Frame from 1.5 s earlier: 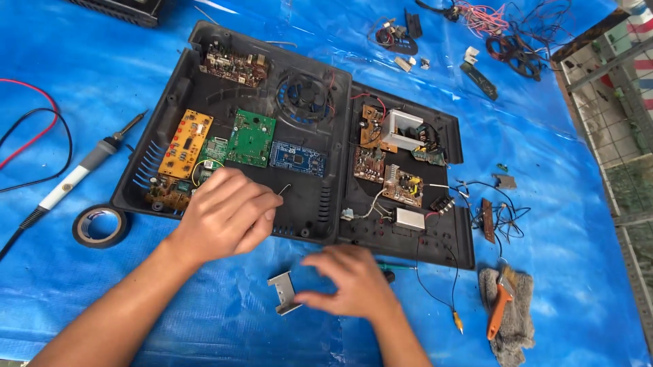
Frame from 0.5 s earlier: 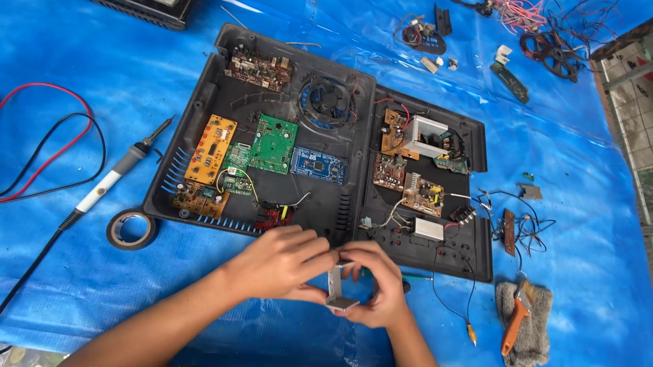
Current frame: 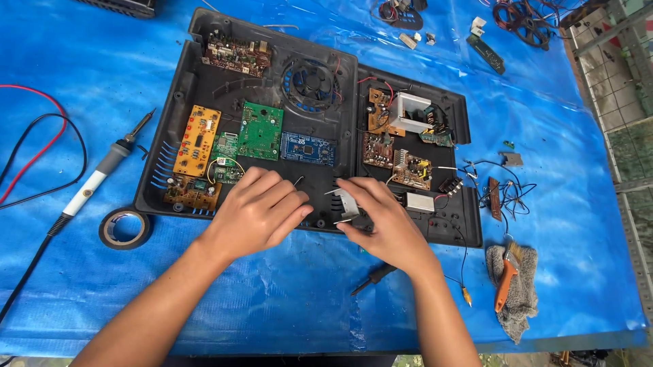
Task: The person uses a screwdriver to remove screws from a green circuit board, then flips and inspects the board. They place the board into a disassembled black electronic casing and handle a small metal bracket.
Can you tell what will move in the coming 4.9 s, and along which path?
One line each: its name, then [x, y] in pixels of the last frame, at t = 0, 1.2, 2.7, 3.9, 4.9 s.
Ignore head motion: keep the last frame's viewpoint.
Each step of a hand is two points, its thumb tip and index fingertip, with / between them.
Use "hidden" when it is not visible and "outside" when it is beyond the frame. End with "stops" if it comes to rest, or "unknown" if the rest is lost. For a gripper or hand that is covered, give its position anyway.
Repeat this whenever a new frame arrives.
small metal bracket: [346, 203] [320, 206] [326, 203] [319, 209] [320, 209]
left hand: [312, 206]/[304, 202] [311, 203]/[308, 206] [314, 209]/[316, 194] [310, 209]/[306, 209] [310, 205]/[304, 208]
right hand: [345, 224]/[335, 180] [328, 208]/[325, 207] [332, 215]/[333, 192] [332, 212]/[328, 207] [330, 205]/[325, 203]

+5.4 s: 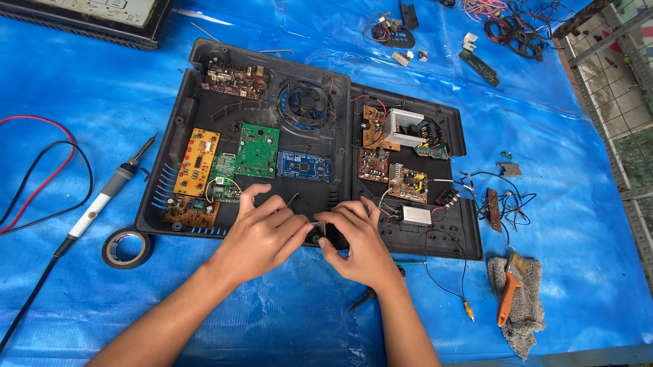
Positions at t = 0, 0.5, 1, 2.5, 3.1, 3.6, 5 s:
small metal bracket: [317, 225] [310, 226] [312, 224] [312, 138] [309, 140] stops
left hand: [306, 223]/[301, 228] [316, 247]/[315, 246] [331, 270]/[323, 264] [334, 275]/[318, 272] [335, 275]/[323, 268] [334, 274]/[321, 268] [287, 252]/[281, 249]
right hand: [322, 238]/[316, 220] [321, 236]/[318, 225] [322, 226]/[323, 229] [322, 133]/[319, 138] [319, 133]/[316, 138] [316, 134]/[315, 140] [380, 189]/[376, 190]

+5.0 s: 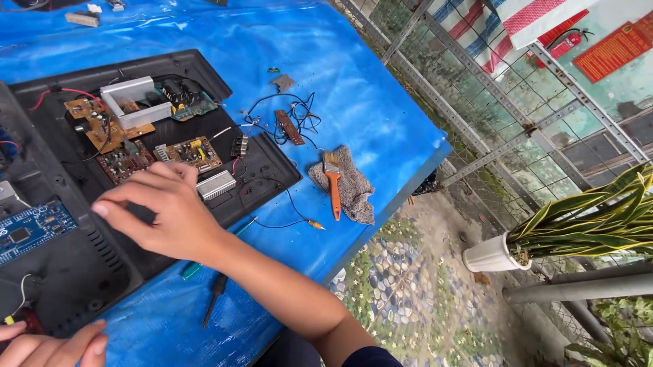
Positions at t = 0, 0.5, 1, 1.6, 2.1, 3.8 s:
teal-handled screwdriver: [194, 268] [194, 268] [194, 268] [194, 268] [192, 277] [161, 228]
left hand: [101, 333]/[96, 333] [98, 339]/[90, 333] [88, 339]/[89, 339] [68, 345]/[67, 345] [71, 346]/[70, 344] [63, 308]/[63, 308]
right hand: [100, 211]/[102, 212] [127, 206]/[132, 211] [144, 200]/[140, 201] [154, 210]/[142, 203] [186, 278]/[181, 268] [157, 231]/[150, 222]

